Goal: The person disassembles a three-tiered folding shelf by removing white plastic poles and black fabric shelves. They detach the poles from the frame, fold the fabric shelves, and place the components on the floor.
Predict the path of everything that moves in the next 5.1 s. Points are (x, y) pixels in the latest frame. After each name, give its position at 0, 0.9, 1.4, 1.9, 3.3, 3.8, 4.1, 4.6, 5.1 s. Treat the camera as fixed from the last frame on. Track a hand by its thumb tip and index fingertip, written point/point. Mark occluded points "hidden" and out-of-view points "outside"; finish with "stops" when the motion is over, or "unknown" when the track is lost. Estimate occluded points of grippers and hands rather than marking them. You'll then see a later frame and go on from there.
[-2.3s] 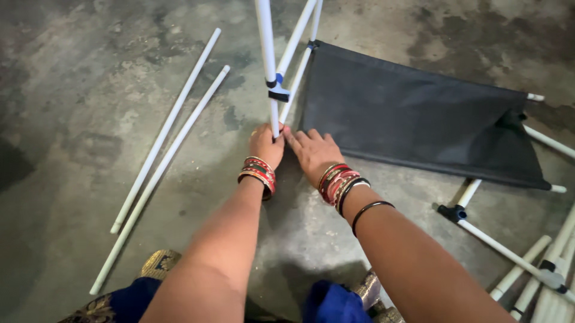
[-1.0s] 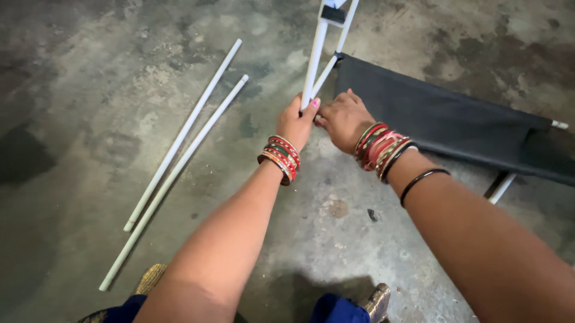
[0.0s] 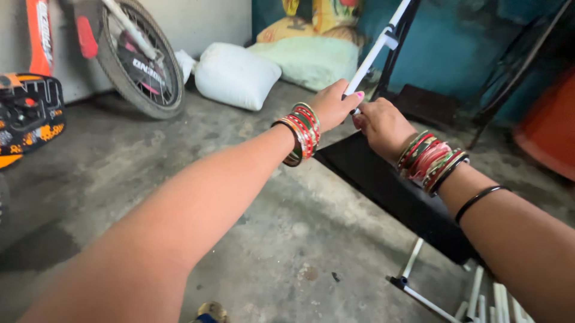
white pipe ladder frame with connectors: (376, 52) (396, 40) (393, 64) (386, 83) (380, 76) (369, 65) (369, 65) (377, 64) (379, 63)
black fabric shelf: (404, 199) (451, 246) (436, 234) (425, 236) (440, 230) (438, 217) (428, 218) (438, 222) (435, 222)
pair of long white poles: hidden hidden (399, 113) (384, 125) (378, 116) (372, 104) (371, 112) (371, 113) (374, 109)
left hand: (358, 96)/(347, 98) (405, 78)/(391, 89) (395, 88)/(383, 102) (380, 104)/(371, 113) (373, 93)/(365, 106) (365, 84)/(361, 93) (361, 89)/(354, 96) (364, 88)/(357, 96) (371, 86)/(366, 94)
right hand: (361, 120)/(363, 124) (412, 111)/(420, 113) (399, 123)/(406, 112) (382, 132)/(387, 127) (377, 125)/(374, 133) (373, 108)/(368, 117) (368, 121)/(375, 121) (372, 123)/(367, 121) (374, 112)/(367, 116)

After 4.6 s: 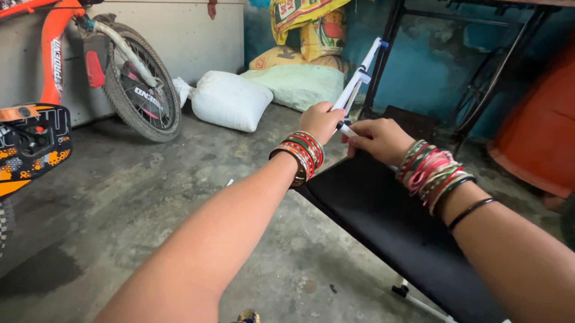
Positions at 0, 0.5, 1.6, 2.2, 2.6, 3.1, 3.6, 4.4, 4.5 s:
white pipe ladder frame with connectors: (352, 92) (353, 91) (318, 191) (330, 160) (334, 162) (312, 165) (313, 159) stops
black fabric shelf: (409, 224) (405, 224) (437, 267) (407, 260) (422, 268) (404, 245) (407, 242) (413, 248) (413, 245)
pair of long white poles: (349, 132) (350, 129) hidden hidden (294, 268) (298, 265) (297, 236) (301, 262) (302, 260)
left hand: (342, 111)/(337, 118) (347, 110)/(344, 116) (338, 121)/(337, 132) (336, 201)/(327, 197) (335, 200)/(332, 201) (331, 168)/(330, 177) (329, 163)/(328, 172) (333, 169)/(331, 176) (333, 166)/(332, 173)
right hand: (349, 140)/(345, 139) (349, 131)/(345, 134) (323, 235)/(320, 222) (331, 229)/(333, 222) (333, 224)/(332, 217) (334, 202)/(340, 198) (337, 200)/(343, 194) (343, 200)/(339, 198) (344, 198)/(341, 195)

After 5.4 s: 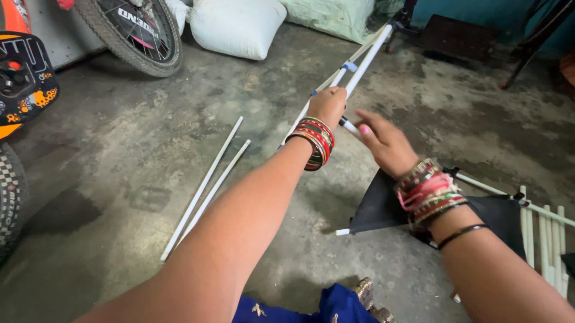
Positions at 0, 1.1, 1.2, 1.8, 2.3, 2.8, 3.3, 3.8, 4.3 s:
white pipe ladder frame with connectors: (334, 85) (329, 90) (328, 91) (327, 91) (339, 85) (301, 118) (289, 147) (290, 155) (290, 155)
black fabric shelf: (467, 215) (456, 213) (455, 213) (453, 212) (453, 211) (455, 216) (440, 202) (443, 202) (444, 198)
pair of long white poles: (354, 131) (361, 136) (362, 136) (362, 136) (373, 143) (353, 193) (342, 206) (350, 225) (368, 231)
left hand: (343, 91)/(344, 104) (355, 95)/(350, 108) (357, 95)/(352, 107) (352, 97)/(349, 108) (350, 96)/(346, 110) (312, 154)/(307, 152) (287, 196)/(288, 194) (363, 215)/(348, 197) (369, 236)/(366, 215)
right hand: (364, 130)/(360, 119) (357, 146)/(367, 139) (354, 145)/(365, 137) (360, 146)/(364, 141) (366, 149)/(381, 142) (352, 204)/(362, 194) (345, 215)/(357, 206) (356, 231)/(361, 204) (372, 236)/(369, 204)

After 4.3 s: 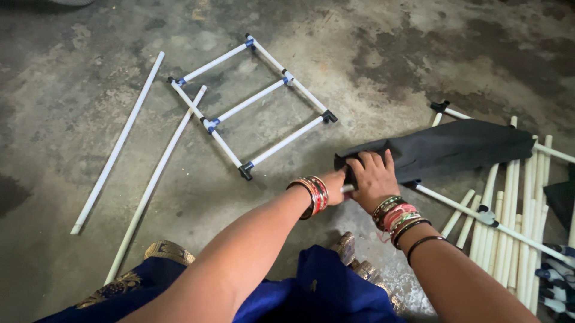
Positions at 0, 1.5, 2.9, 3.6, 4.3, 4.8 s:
black fabric shelf: (436, 151) (519, 126) (485, 139) (468, 119) (493, 147) outside
pair of long white poles: (347, 188) (365, 145) (318, 82) (286, 69) (216, 84) (348, 107)
left hand: (348, 193)/(345, 168) (357, 151)/(363, 143) (340, 75)/(344, 84) (291, 50)/(291, 61) (184, 64)/(205, 62) (329, 81)/(333, 80)
right hand: (351, 195)/(349, 160) (513, 111)/(464, 110) (482, 141)/(457, 126) (498, 111)/(464, 101) (547, 123)/(501, 113) outside

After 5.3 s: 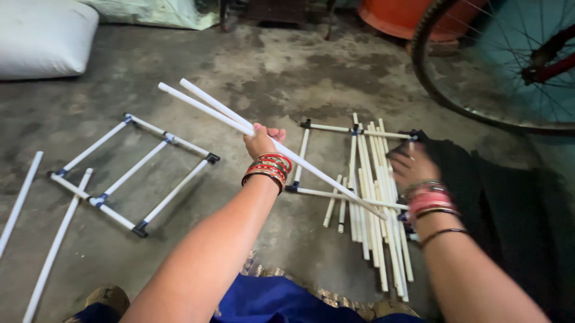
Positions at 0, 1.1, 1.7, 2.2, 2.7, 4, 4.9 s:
pair of long white poles: (274, 145) (397, 186) (385, 189) (385, 176) (404, 167) (366, 285) (366, 285)
white pipe ladder frame with connectors: (354, 164) (357, 160) (355, 161) (356, 159) (348, 149) (291, 94) (242, 82)
black and blue corner connector: hidden hidden hidden hidden (411, 173) (396, 130) (342, 133)
left hand: (257, 124)/(259, 125) (323, 157)/(314, 156) (308, 171)/(300, 169) (316, 185)/(317, 176) (320, 180)/(321, 179) (237, 140)/(240, 141) (244, 140)/(241, 134)
right hand: (419, 150)/(407, 151) (401, 213)/(410, 207) (395, 221)/(400, 220) (394, 209)/(400, 201) (412, 198)/(420, 184) (408, 129)/(392, 133) (351, 126)/(339, 118)

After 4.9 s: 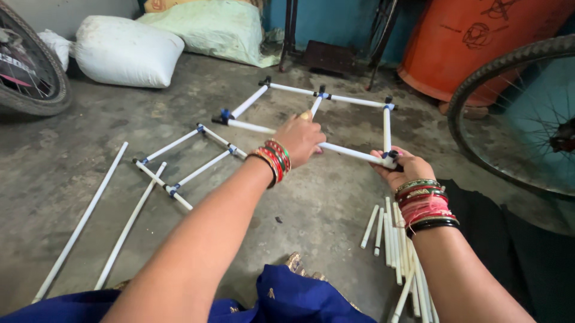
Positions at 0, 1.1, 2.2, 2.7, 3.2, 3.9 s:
white pipe ladder frame with connectors: (315, 108) (304, 110) (304, 113) (308, 110) (309, 139) (304, 161)
black and blue corner connector: (391, 160) (389, 155) (389, 155) (393, 152) (398, 154) (380, 140)
left hand: (320, 148)/(318, 143) (355, 165)/(353, 150) (363, 164)/(359, 152) (367, 164)/(363, 149) (364, 144)/(361, 137) (345, 146)/(347, 132)
right hand: (400, 155)/(390, 148) (400, 151)/(387, 139) (398, 150)/(387, 141) (402, 147)/(392, 137) (405, 149)/(391, 135) (396, 135)/(376, 132)

